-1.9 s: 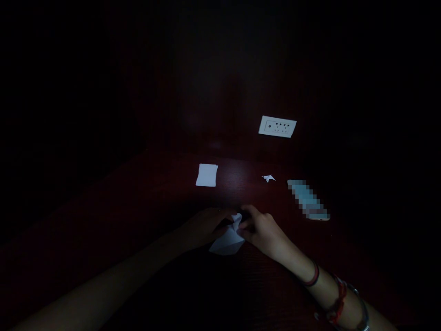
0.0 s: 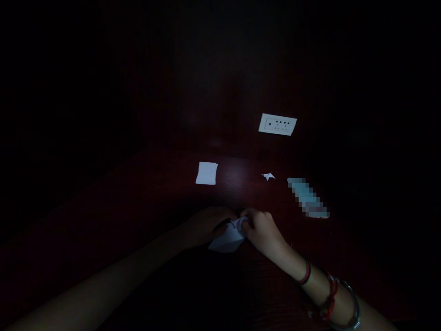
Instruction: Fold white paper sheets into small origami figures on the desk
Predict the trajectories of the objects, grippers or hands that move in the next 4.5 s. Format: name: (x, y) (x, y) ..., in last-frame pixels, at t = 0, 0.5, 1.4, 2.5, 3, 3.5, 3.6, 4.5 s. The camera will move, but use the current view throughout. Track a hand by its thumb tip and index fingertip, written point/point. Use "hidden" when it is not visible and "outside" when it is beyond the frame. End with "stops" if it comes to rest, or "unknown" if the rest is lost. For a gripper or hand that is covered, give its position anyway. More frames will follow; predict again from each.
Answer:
partly folded white paper sheet: (229, 237) (231, 236) (238, 229) (232, 216) (231, 220) (229, 225) (229, 227) (231, 216)
left hand: (228, 227)/(239, 221) (229, 225)/(235, 218) (233, 222)/(230, 211) (227, 217)/(232, 215) (229, 220)/(232, 215) (227, 217)/(229, 215) (228, 217)/(228, 215) (228, 213)/(228, 213)
right hand: (246, 222)/(239, 219) (247, 222)/(239, 218) (246, 223)/(231, 221) (239, 219)/(236, 220) stops

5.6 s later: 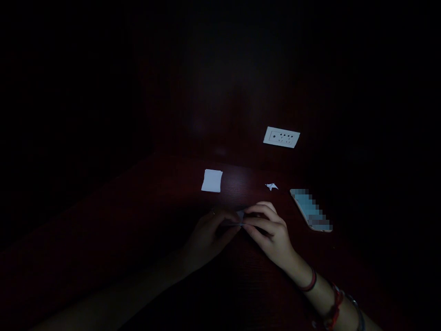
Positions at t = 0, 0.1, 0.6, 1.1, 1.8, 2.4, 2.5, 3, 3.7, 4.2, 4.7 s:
partly folded white paper sheet: (240, 218) (240, 217) (239, 226) (237, 233) (241, 229) (235, 226) (233, 235) (234, 230) (236, 233) (235, 236) (237, 239)
left hand: (236, 225)/(239, 222) (234, 225)/(238, 223) (235, 226)/(240, 226) (236, 227)/(241, 228) (237, 224)/(243, 217) (236, 222)/(243, 213) (235, 221)/(239, 214) (233, 222)/(234, 217) (236, 224)/(240, 223) stops

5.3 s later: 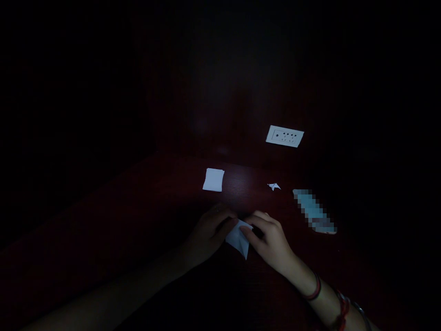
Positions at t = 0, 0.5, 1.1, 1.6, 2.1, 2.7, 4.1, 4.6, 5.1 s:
partly folded white paper sheet: (239, 238) (241, 232) (246, 240) (243, 245) (247, 241) (244, 245) (241, 243) (247, 229) (246, 230)
right hand: (245, 227)/(242, 230) (249, 224)/(245, 225) (248, 226)/(246, 230) (246, 232)/(241, 234) (247, 229)/(244, 230) (247, 232)/(243, 231) (247, 231)/(242, 231) (252, 233)/(247, 222) (252, 230)/(250, 224)

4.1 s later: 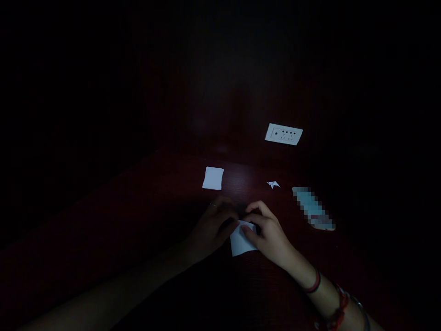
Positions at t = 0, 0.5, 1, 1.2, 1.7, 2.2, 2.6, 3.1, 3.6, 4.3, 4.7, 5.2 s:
partly folded white paper sheet: (240, 239) (247, 225) (245, 226) (247, 227) (241, 228) (244, 234) (243, 233) (245, 229) (240, 225) (237, 225) stops
left hand: (236, 223)/(240, 222) (235, 221)/(241, 221) (235, 219)/(239, 221) (237, 222)/(241, 224) (230, 211)/(229, 217) (230, 229)/(239, 215) (233, 237)/(239, 228) (235, 239)/(241, 233) (233, 233)/(238, 210) (233, 233)/(233, 221) stops
right hand: (246, 227)/(241, 227) (252, 229)/(247, 218) (252, 226)/(249, 220) (250, 228)/(248, 225) (255, 225)/(253, 226) (253, 224)/(248, 223) (250, 231)/(246, 223) (256, 225)/(249, 205) (254, 220)/(253, 201) (253, 225)/(253, 204) (254, 224)/(254, 205) (251, 224)/(250, 205)

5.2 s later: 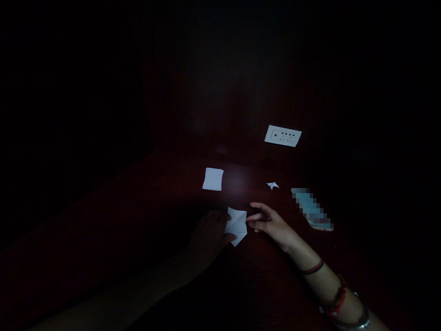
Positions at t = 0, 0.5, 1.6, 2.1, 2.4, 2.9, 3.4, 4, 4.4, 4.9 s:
partly folded white paper sheet: (236, 225) (236, 227) (235, 232) stops
left hand: (233, 235)/(231, 221) (234, 233)/(236, 208) (231, 229)/(232, 219) (232, 229)/(237, 216) (230, 226)/(237, 215) (234, 225)/(238, 222) (235, 228)/(238, 225) (237, 222)/(236, 226) (236, 226)/(235, 226) (235, 227)/(238, 222)
right hand: (251, 225)/(250, 205) (248, 230)/(242, 206) (241, 229)/(242, 225) (240, 229)/(236, 215) (239, 227)/(235, 218) (242, 225)/(237, 223) (239, 221)/(236, 223) (243, 220)/(235, 225) (244, 223)/(236, 226) (243, 226)/(239, 228)

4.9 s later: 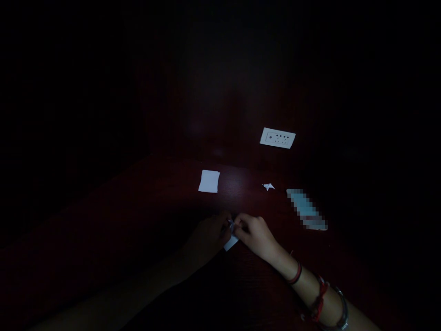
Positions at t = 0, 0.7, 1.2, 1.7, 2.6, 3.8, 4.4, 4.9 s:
partly folded white paper sheet: (231, 237) (229, 233) (229, 233) (231, 229) (232, 227) (231, 224) (230, 231) (230, 229)
left hand: (230, 229)/(233, 224) (227, 224)/(229, 223) (226, 223)/(229, 223) (224, 218)/(232, 215) (220, 225)/(233, 223) (226, 215)/(226, 212) (227, 221)/(229, 219) (226, 219)/(229, 219)
right hand: (238, 228)/(235, 230) (239, 231)/(238, 233) (239, 230)/(238, 231) (242, 224)/(236, 220) (244, 224)/(239, 224) (259, 214)/(257, 215) (244, 229)/(237, 219) (247, 222)/(241, 221)

